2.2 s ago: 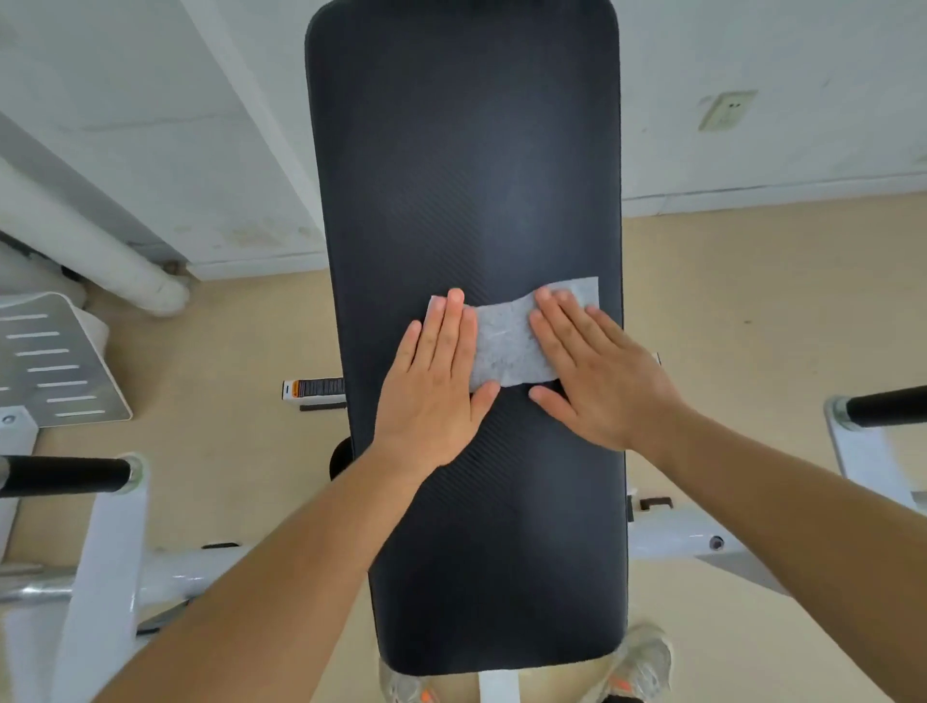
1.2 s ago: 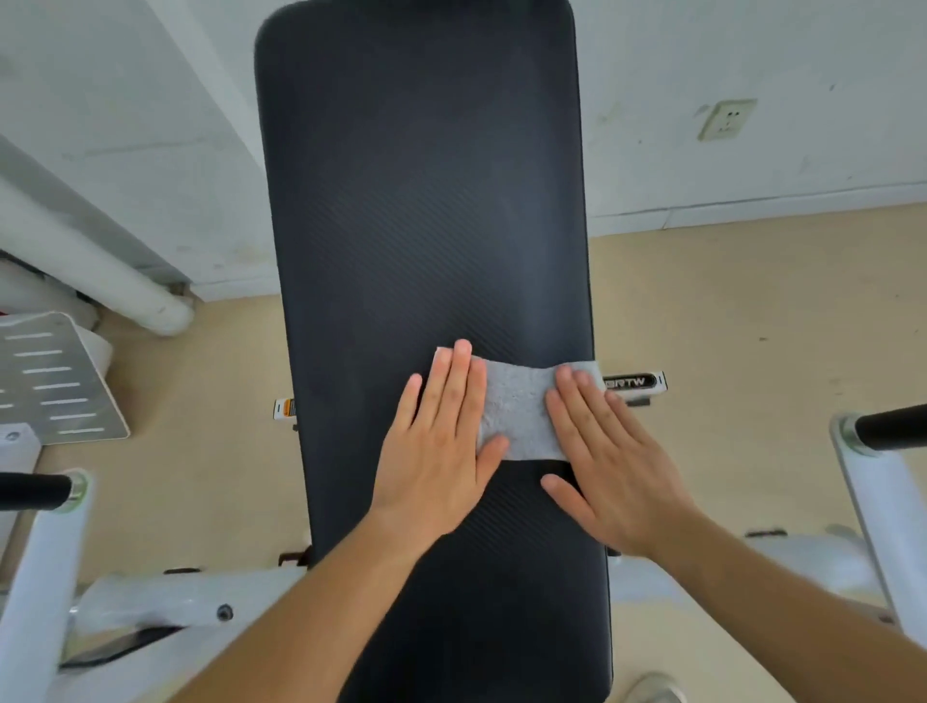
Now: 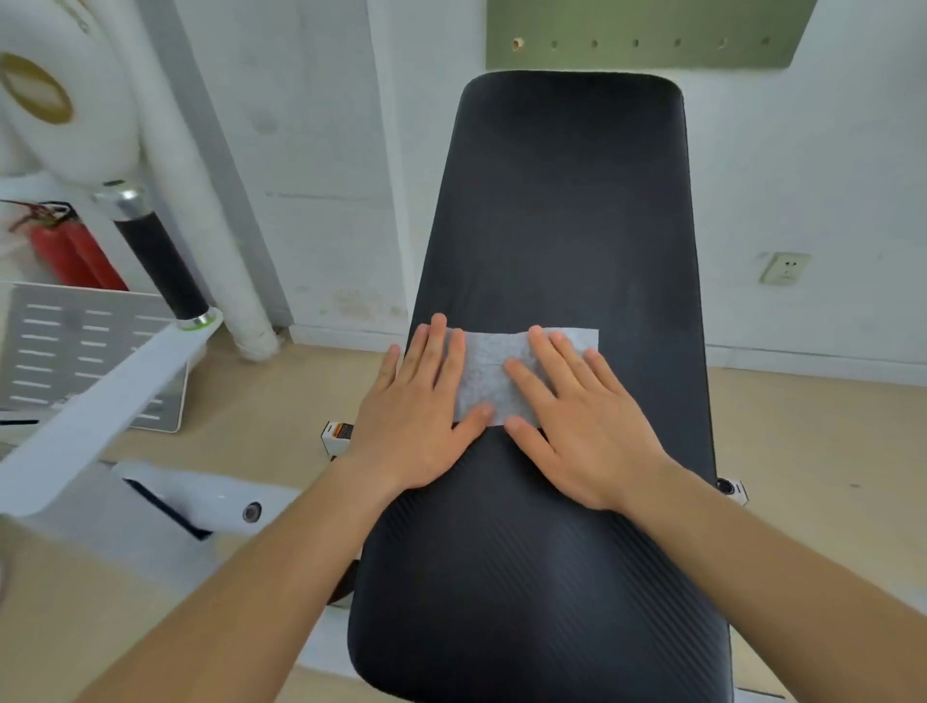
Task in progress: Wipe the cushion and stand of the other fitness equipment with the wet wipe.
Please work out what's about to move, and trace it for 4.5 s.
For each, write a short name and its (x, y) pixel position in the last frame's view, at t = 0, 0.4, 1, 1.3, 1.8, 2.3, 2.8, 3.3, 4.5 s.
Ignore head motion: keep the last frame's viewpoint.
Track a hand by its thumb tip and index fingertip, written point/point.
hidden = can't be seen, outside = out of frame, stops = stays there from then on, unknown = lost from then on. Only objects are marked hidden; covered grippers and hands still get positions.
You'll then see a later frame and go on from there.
white wet wipe: (500, 374) (461, 319) (445, 353) (457, 372) (536, 483) (613, 310) (654, 306) (658, 439) (611, 541)
left hand: (486, 396)/(450, 322) (398, 374)/(376, 332) (365, 376)/(364, 346) (395, 395)/(392, 350) (503, 471)/(464, 405) (613, 295)/(563, 244) (679, 286)/(646, 229) (697, 416)/(686, 336) (576, 525)/(546, 448)
right hand: (511, 413)/(515, 360) (456, 348)/(432, 305) (432, 394)/(418, 333) (439, 422)/(437, 353) (565, 544)/(550, 468) (694, 450)/(695, 400) (727, 446)/(734, 404) (746, 465)/(743, 419) (638, 598)/(626, 529)

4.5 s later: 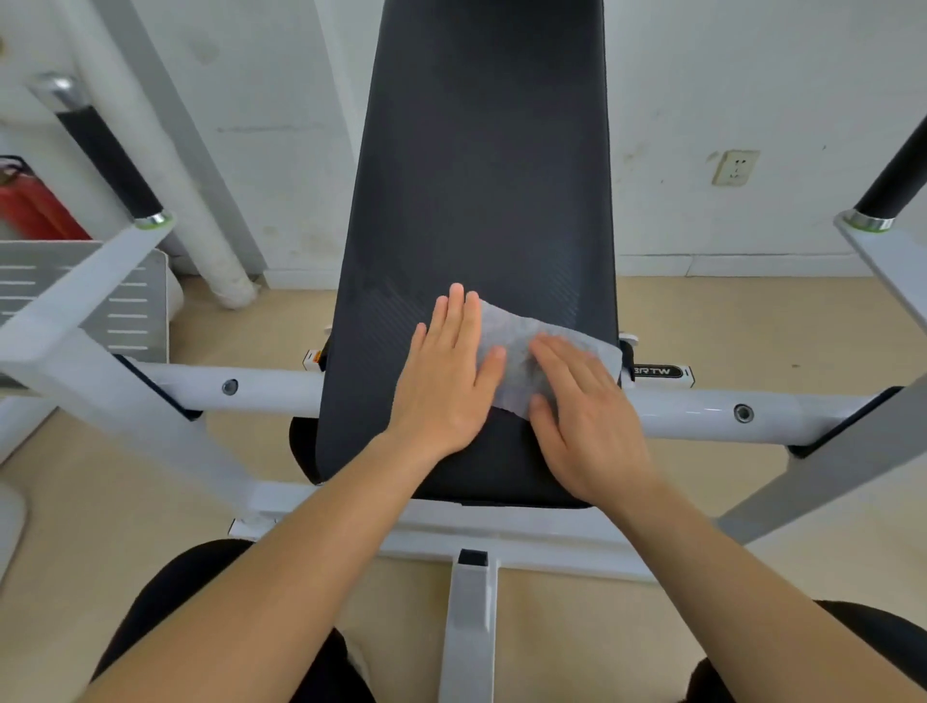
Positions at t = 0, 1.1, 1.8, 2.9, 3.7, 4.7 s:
white wet wipe: (524, 358) (472, 354) (404, 331) (364, 346) (526, 454) (550, 440)
left hand: (495, 347)/(469, 292) (490, 390)/(487, 329) (411, 376)/(396, 323) (352, 402)/(347, 344) (519, 522)/(510, 437) (528, 505)/(530, 424)
right hand: (545, 395)/(538, 349) (577, 334)/(573, 305) (502, 404)/(492, 368) (375, 396)/(372, 330) (561, 536)/(566, 457) (576, 517)/(591, 439)

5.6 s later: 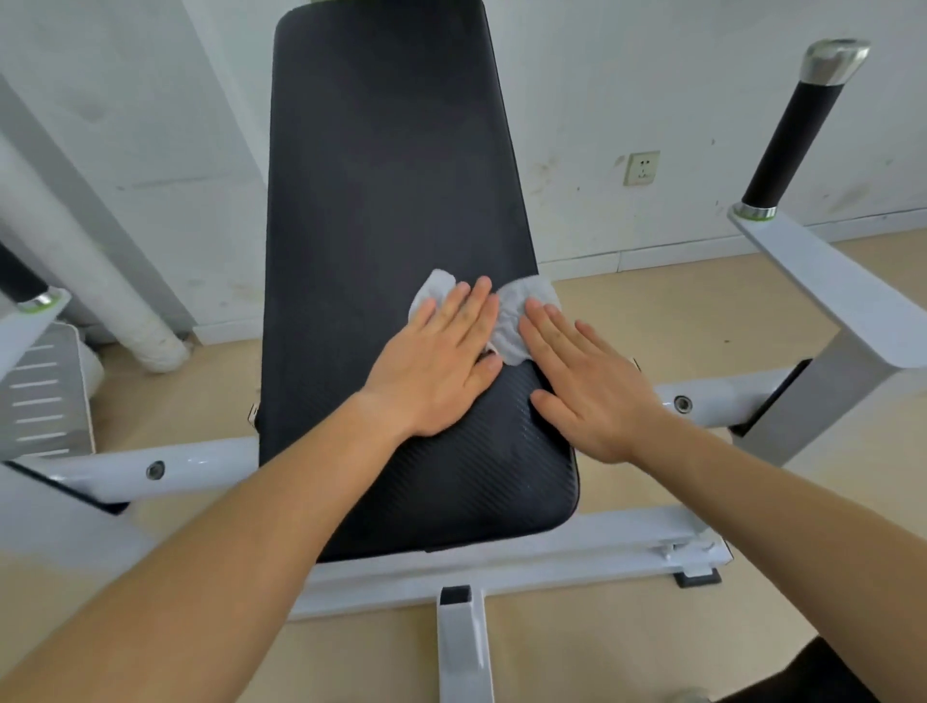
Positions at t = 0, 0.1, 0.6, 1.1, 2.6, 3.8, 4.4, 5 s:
white wet wipe: (503, 319) (501, 374) (408, 432) (380, 289) (160, 514) outside outside outside
left hand: (491, 351)/(485, 292) (493, 425)/(483, 357) (397, 495)/(379, 422) (388, 341)/(366, 280) (113, 531)/(94, 530) outside outside outside
right hand: (536, 390)/(528, 319) (538, 457)/(528, 379) (455, 490)/(443, 415) (407, 343)/(402, 283) (185, 475)/(193, 471) outside outside outside

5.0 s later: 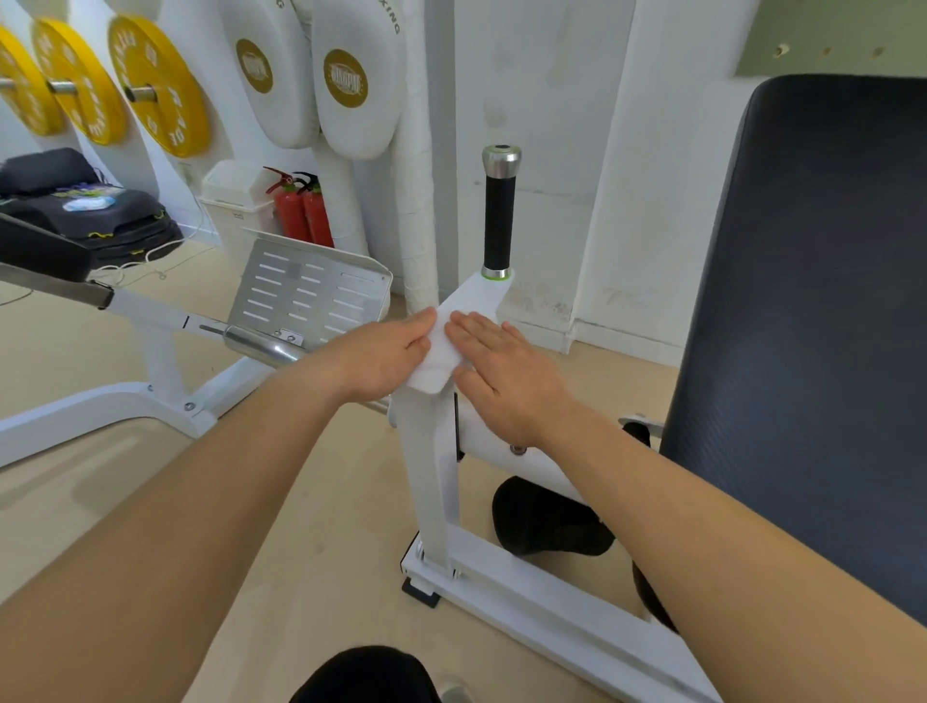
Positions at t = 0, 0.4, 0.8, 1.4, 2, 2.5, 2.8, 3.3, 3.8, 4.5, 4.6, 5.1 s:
white wet wipe: (439, 342) (475, 301) (459, 332) (466, 336) (498, 211) (499, 228) (490, 190) (500, 195) (497, 249) (494, 256) (493, 256) (496, 210)
left hand: (425, 334)/(433, 304) (466, 291)/(469, 271) (450, 330)/(456, 301) (456, 302)/(459, 294) (492, 200)/(498, 217) (491, 235)/(486, 252) (474, 204)/(469, 192) (488, 177)/(485, 188) (490, 256)/(484, 271) (486, 261)/(486, 267) (484, 261)/(482, 270) (478, 195)/(483, 194)
right hand: (461, 362)/(452, 319) (490, 314)/(481, 280) (468, 352)/(458, 313) (490, 320)/(477, 317) (514, 190)/(503, 190) (517, 240)/(506, 253) (517, 191)/(519, 185) (516, 184)/(520, 186) (514, 257)/(514, 259) (512, 266)/(509, 268) (512, 270)/(511, 272) (519, 200)/(517, 195)

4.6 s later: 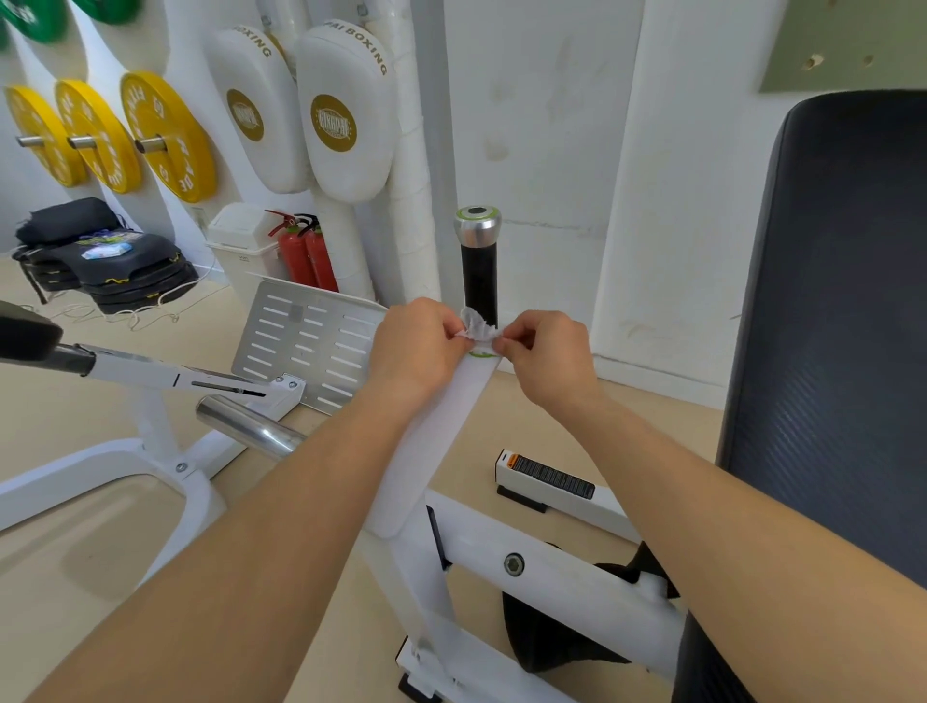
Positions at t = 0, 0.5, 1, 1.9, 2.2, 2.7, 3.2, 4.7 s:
white wet wipe: (478, 329) (475, 281) (432, 393) (442, 373) (402, 432) (385, 604) (384, 534) (407, 580)
left hand: (468, 334)/(464, 347) (454, 263)/(460, 261) (405, 391)/(417, 376) (424, 379)/(439, 361) (377, 441)/(402, 420) (367, 609)/(352, 621) (366, 542)/(353, 547) (378, 572)/(375, 571)
right hand: (502, 342)/(500, 346) (502, 267)/(499, 264) (462, 387)/(445, 373) (467, 407)/(457, 357) (433, 489)/(419, 419) (429, 606)/(405, 599) (421, 524)/(418, 516) (431, 567)/(425, 568)

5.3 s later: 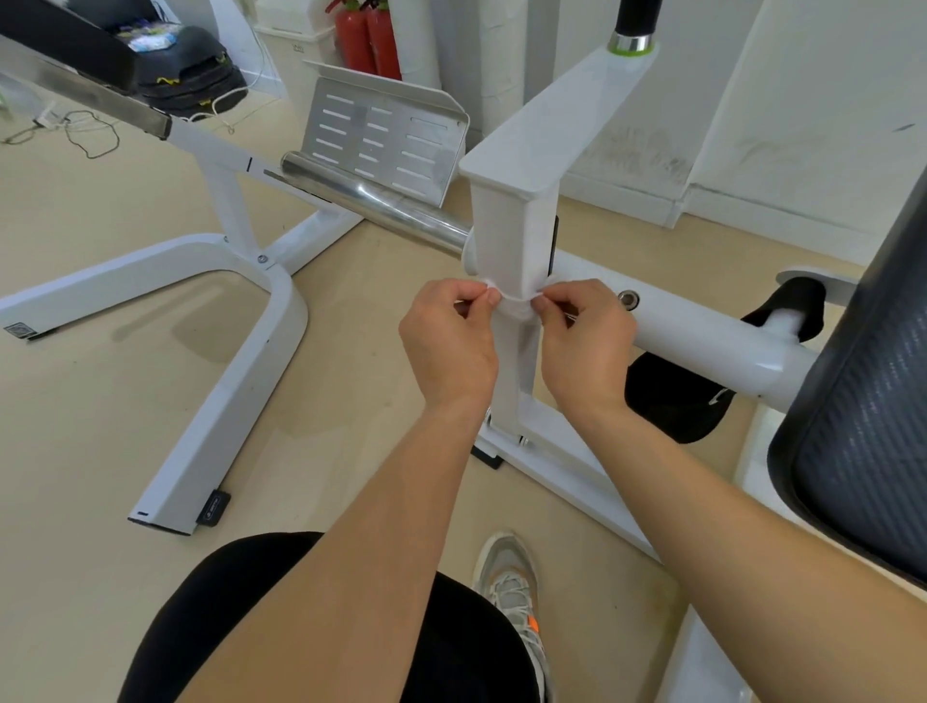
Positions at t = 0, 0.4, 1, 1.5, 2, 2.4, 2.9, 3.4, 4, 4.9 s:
white wet wipe: (516, 307) (512, 354) (514, 394) (517, 404) (514, 407) (513, 322) (472, 309) (482, 270) (485, 332) (521, 429)
left hand: (489, 291)/(488, 291) (487, 340)/(487, 340) (489, 385)/(491, 385) (502, 407)/(503, 400) (493, 405)/(491, 399) (501, 328)/(499, 321) (467, 317)/(459, 308) (476, 269)/(483, 253) (479, 337)/(490, 324) (508, 436)/(507, 428)
right hand: (544, 302)/(536, 301) (542, 350)/(534, 345) (540, 383)/(532, 380) (529, 400)/(523, 401) (535, 395)/(527, 399) (529, 327)/(524, 321) (514, 328)/(471, 309) (538, 323)/(503, 311) (549, 392)/(528, 388) (559, 441)/(543, 415)

